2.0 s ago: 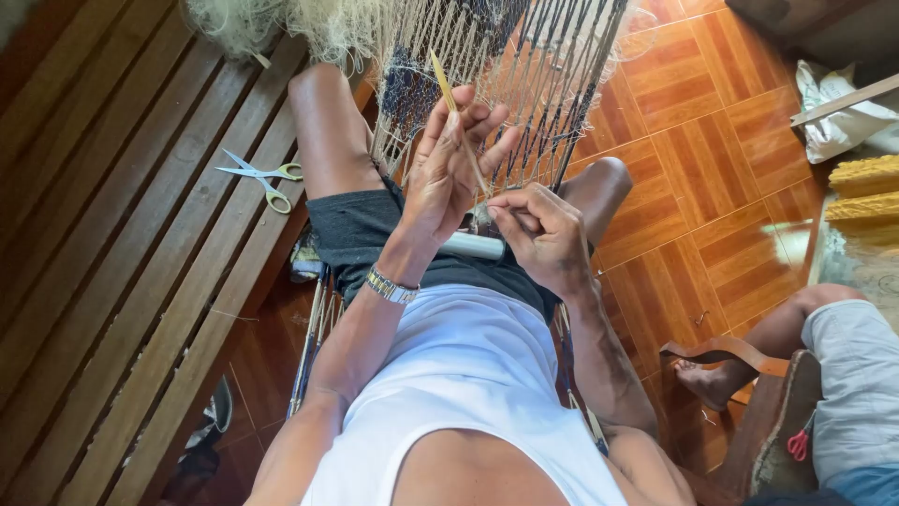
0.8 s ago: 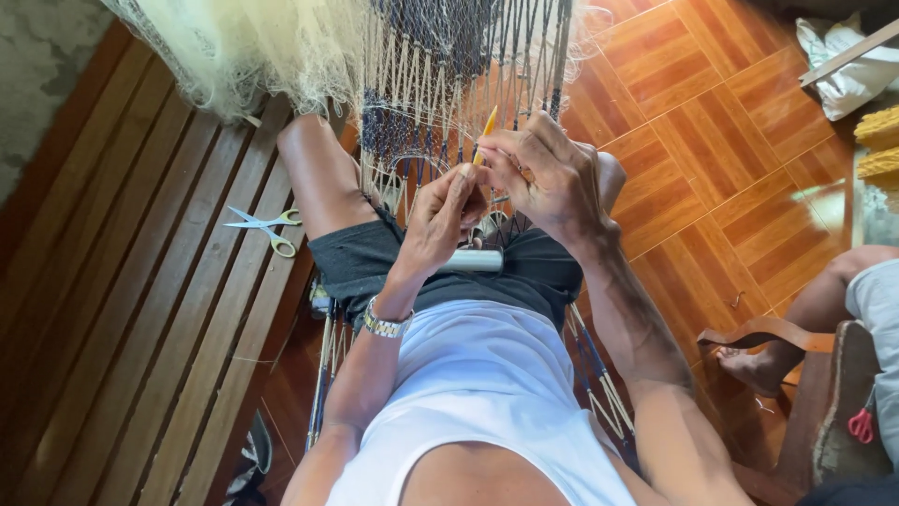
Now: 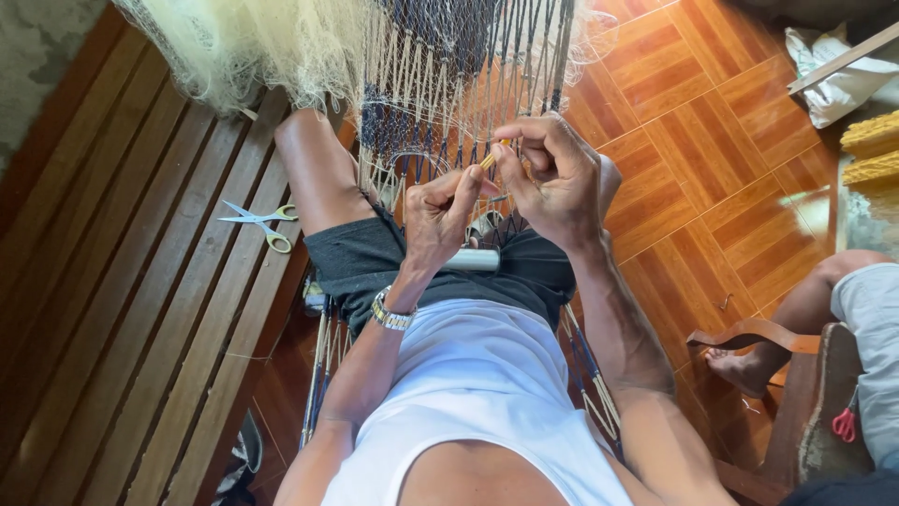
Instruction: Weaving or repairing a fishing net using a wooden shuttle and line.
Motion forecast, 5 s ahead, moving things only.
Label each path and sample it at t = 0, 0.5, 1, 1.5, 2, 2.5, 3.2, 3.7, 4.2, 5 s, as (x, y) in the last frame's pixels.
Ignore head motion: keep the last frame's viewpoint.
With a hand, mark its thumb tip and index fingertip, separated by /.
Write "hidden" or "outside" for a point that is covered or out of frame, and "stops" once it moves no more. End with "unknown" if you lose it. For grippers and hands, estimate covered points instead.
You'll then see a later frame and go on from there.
yellow wooden netting shuttle: (483, 164) (455, 151) (436, 139) (468, 147) (468, 155) (420, 138) (420, 140) (416, 142) (462, 154) (476, 161)
left hand: (477, 168)/(498, 191) (447, 153)/(482, 181) (427, 145)/(457, 151) (457, 158)/(487, 176) (460, 161)/(475, 199) (415, 141)/(433, 134) (413, 138)/(425, 129) (408, 139)/(420, 130) (452, 160)/(480, 163) (464, 169)/(476, 149)
right hand: (501, 146)/(499, 135) (491, 166)/(487, 156) (499, 167)/(489, 160) (485, 131)/(482, 122) (486, 132)/(489, 137) (462, 204)/(457, 201) (486, 204)/(483, 201) (480, 212)/(477, 210) (497, 153)/(495, 148) (494, 138)/(497, 130)

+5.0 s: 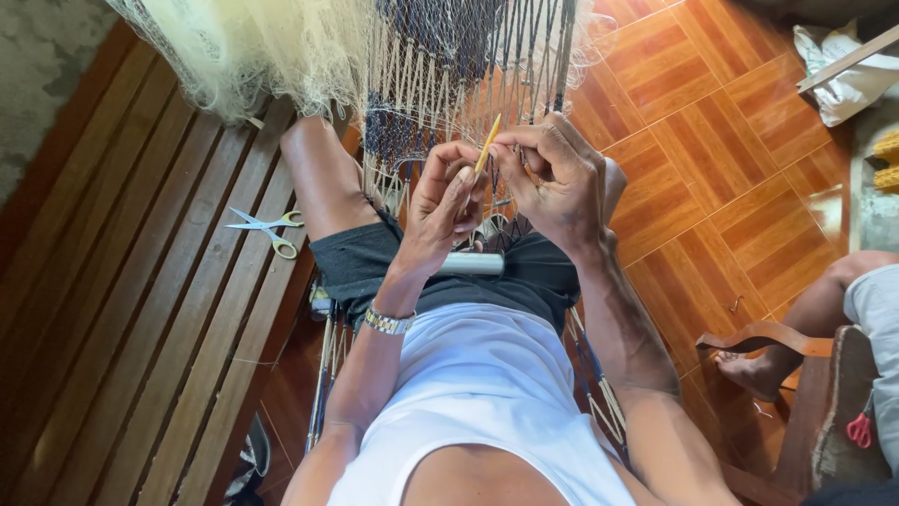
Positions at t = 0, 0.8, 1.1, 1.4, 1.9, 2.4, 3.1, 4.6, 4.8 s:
yellow wooden netting shuttle: (479, 166) (466, 171) (458, 169) (436, 165) (442, 159) (450, 158) (438, 157) (390, 152) (400, 152)
left hand: (467, 174)/(479, 153) (458, 175)/(467, 163) (453, 173)/(462, 165) (431, 162)/(442, 155) (436, 159)/(445, 152) (446, 164)/(452, 157) (432, 160)/(438, 149) (374, 141)/(378, 123) (381, 142)/(388, 125)
right hand: (496, 144)/(498, 136) (485, 147)/(479, 147) (469, 142)/(466, 140) (468, 128)/(468, 131) (451, 147)/(445, 143) (457, 143)/(456, 142) (457, 145)/(447, 139) (465, 228)/(457, 221) (462, 235)/(458, 231)

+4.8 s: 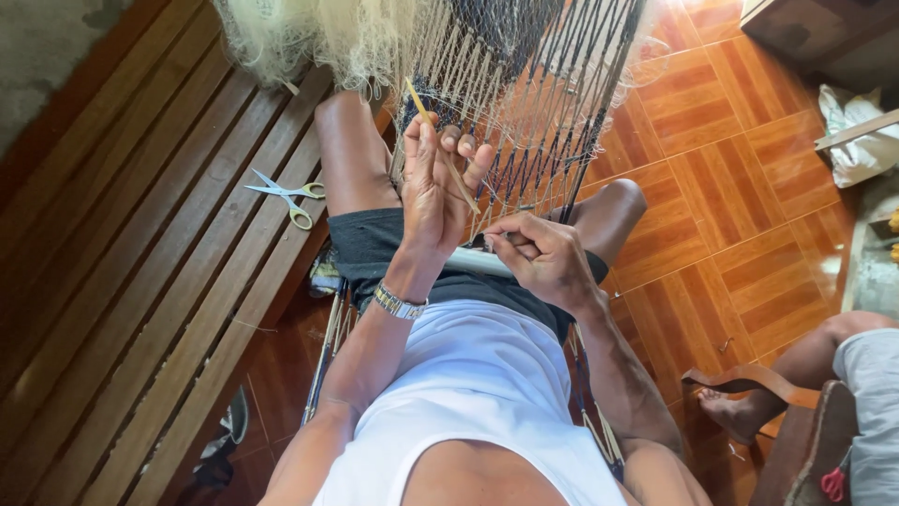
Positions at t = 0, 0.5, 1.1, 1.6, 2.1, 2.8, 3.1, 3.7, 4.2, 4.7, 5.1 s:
yellow wooden netting shuttle: (442, 145) (483, 161) (504, 161) (507, 161) (449, 143) (469, 150) (503, 162) (496, 160) (502, 161) (498, 158) (475, 144)
left hand: (426, 132)/(436, 116) (476, 147)/(495, 138) (492, 164)/(521, 178) (498, 169)/(528, 189) (441, 130)/(459, 129) (459, 140)/(484, 143) (492, 156)/(521, 173) (491, 168)/(518, 166) (495, 166)/(502, 151) (489, 165)/(500, 156) (468, 149)/(478, 142)
right hand: (491, 237)/(489, 232) (522, 184)/(520, 185) (517, 147)/(517, 138) (523, 148)/(529, 147) (491, 207)/(495, 207) (521, 202)/(518, 199) (532, 154)/(527, 145) (520, 141)/(520, 130) (524, 143)/(522, 134) (517, 140)/(520, 137) (518, 149)/(514, 140)

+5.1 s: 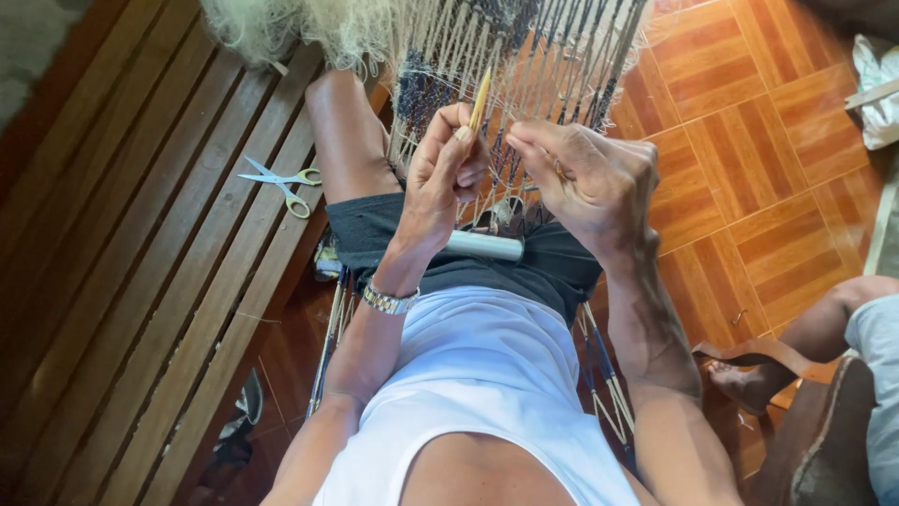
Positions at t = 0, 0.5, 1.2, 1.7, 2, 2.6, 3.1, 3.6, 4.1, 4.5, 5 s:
yellow wooden netting shuttle: (473, 126) (500, 138) (480, 129) (492, 129) (472, 127) (436, 115) (468, 127) (489, 134) (501, 135) (504, 137) (519, 149)
left hand: (467, 133)/(477, 125) (493, 147)/(493, 149) (471, 137)/(480, 124) (485, 142)/(488, 147) (469, 131)/(476, 141) (427, 109)/(432, 87) (463, 121)/(484, 104) (477, 134)/(515, 117) (490, 151)/(524, 143) (495, 153)/(529, 156) (512, 157)/(495, 208)
right hand: (520, 134)/(515, 125) (508, 117)/(517, 120) (519, 121)/(506, 112) (497, 116)/(504, 113) (512, 127)/(518, 131) (495, 205)/(493, 201) (520, 180)/(523, 181) (527, 134)/(523, 127) (523, 114)/(528, 110) (524, 111)/(526, 114) (538, 126)/(548, 117)

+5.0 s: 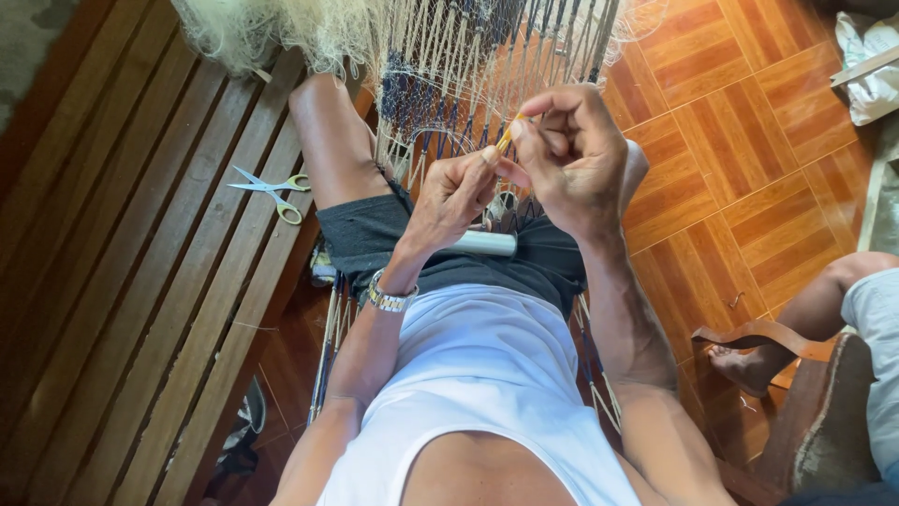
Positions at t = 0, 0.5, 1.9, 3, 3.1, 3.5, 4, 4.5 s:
yellow wooden netting shuttle: (500, 146) (404, 124) (480, 137) (506, 190) (505, 191) (503, 194) (513, 179) (515, 173)
left hand: (494, 155)/(481, 207) (388, 108)/(431, 88) (468, 137)/(496, 149) (501, 175)/(532, 179) (504, 179)/(532, 178) (502, 182)/(525, 181) (513, 184)/(527, 177) (512, 176)/(521, 157)
right hand: (517, 123)/(527, 113) (463, 212)/(459, 212) (523, 143)/(514, 139) (532, 144)/(538, 140) (533, 142)/(539, 140) (537, 165)/(539, 161) (549, 170)/(540, 159) (543, 155)/(540, 150)

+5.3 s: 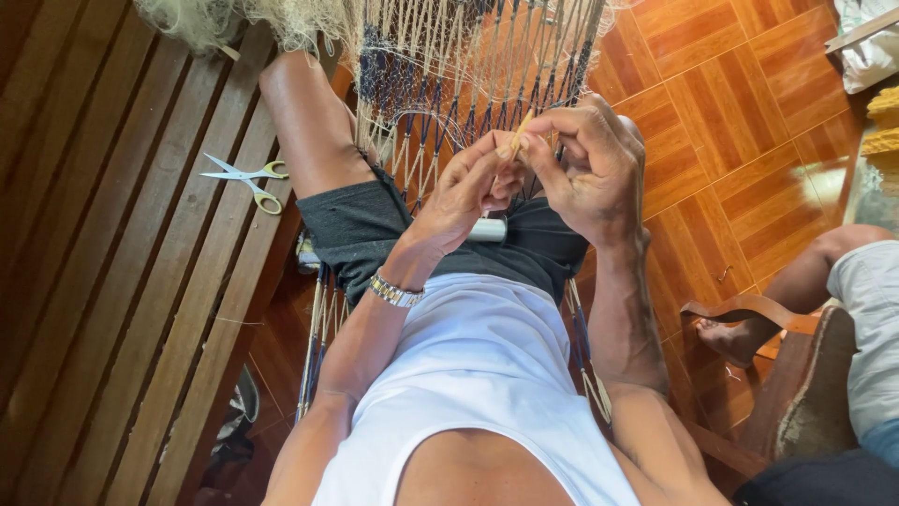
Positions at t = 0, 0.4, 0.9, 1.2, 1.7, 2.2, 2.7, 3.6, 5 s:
yellow wooden netting shuttle: (511, 152) (492, 142) (502, 143) (479, 138) (420, 106) (411, 106) (479, 134) (494, 145) (424, 114)
left hand: (509, 150)/(526, 155) (489, 138)/(502, 141) (496, 144)/(504, 148) (478, 138)/(490, 136) (413, 104)/(414, 73) (400, 98)/(406, 67) (476, 134)/(500, 121) (488, 152)/(494, 181) (409, 100)/(445, 98)
right hand: (527, 129)/(528, 121) (512, 147)/(516, 135) (519, 125)/(523, 120) (518, 137)/(523, 134) (469, 194)/(468, 194) (478, 184)/(481, 184) (481, 164)/(479, 165) (508, 127)/(526, 120) (484, 190)/(479, 182)

